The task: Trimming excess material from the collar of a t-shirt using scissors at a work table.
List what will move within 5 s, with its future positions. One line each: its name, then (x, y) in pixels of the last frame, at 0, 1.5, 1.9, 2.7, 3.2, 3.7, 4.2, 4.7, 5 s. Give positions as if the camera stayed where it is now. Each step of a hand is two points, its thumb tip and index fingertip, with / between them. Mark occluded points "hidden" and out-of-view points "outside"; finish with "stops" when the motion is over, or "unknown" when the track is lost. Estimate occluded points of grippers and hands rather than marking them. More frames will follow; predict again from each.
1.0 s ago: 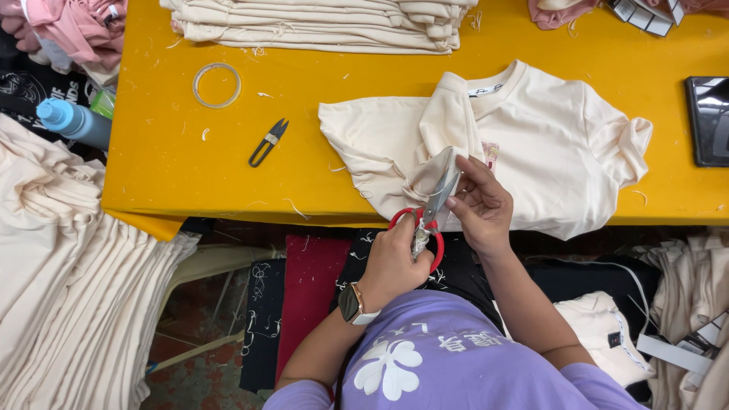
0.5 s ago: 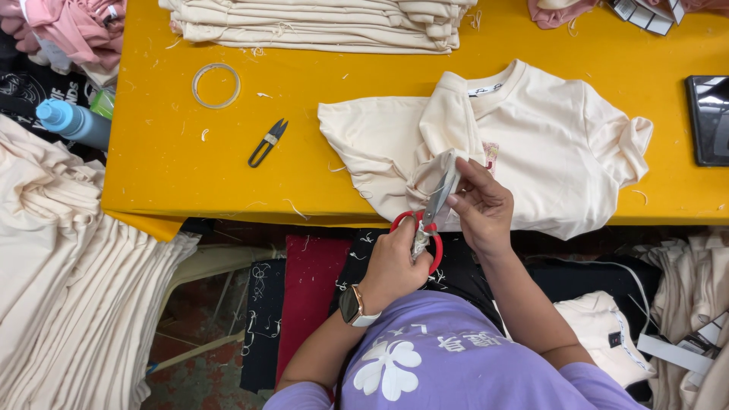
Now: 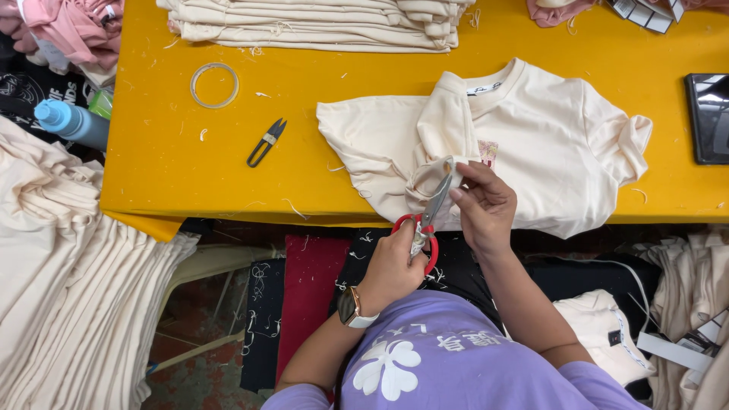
red-handled scissors: (424, 225) (426, 218) (425, 220) (429, 218) (427, 218) (428, 218) (426, 218) (419, 213) (418, 208)
left hand: (419, 253)/(419, 243) (422, 249)/(417, 237) (419, 251)/(420, 240) (424, 250)/(421, 237) (423, 246)/(424, 235) (423, 251)/(422, 239) (423, 246)/(422, 234) (411, 241)/(408, 229) (410, 238)/(408, 220)
right hand: (452, 194)/(464, 165) (445, 200)/(462, 160) (451, 198)/(466, 165) (445, 204)/(465, 161) (449, 205)/(465, 166) (446, 204)/(464, 161) (443, 205)/(461, 164) (439, 209)/(456, 168) (438, 210)/(456, 171)

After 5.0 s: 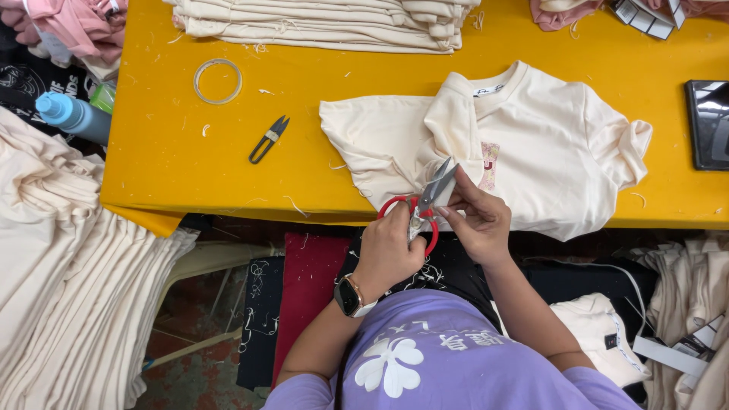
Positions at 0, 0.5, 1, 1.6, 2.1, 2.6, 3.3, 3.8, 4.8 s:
cream FUBU t-shirt: (502, 157) (501, 155) (500, 155) (476, 151) (464, 159) (476, 156) (476, 156) (482, 157) (486, 153)
red-handled scissors: (420, 208) (313, 161) (253, 163) stops
left hand: (411, 238)/(410, 220) (320, 182)/(308, 161) (352, 182)/(372, 163) (298, 140)/(302, 127) (403, 62)/(390, 61) (376, 62)/(365, 69) (302, 93)/(302, 87) (397, 106)/(402, 87) (355, 104)/(349, 114)
right hand: (440, 211)/(459, 172) (447, 204)/(464, 154) (439, 210)/(441, 163) (588, 145)/(580, 135) (536, 70)/(545, 67) (564, 77)/(579, 59) (624, 185)/(643, 176) (410, 68)/(410, 60) (576, 121)/(573, 128)

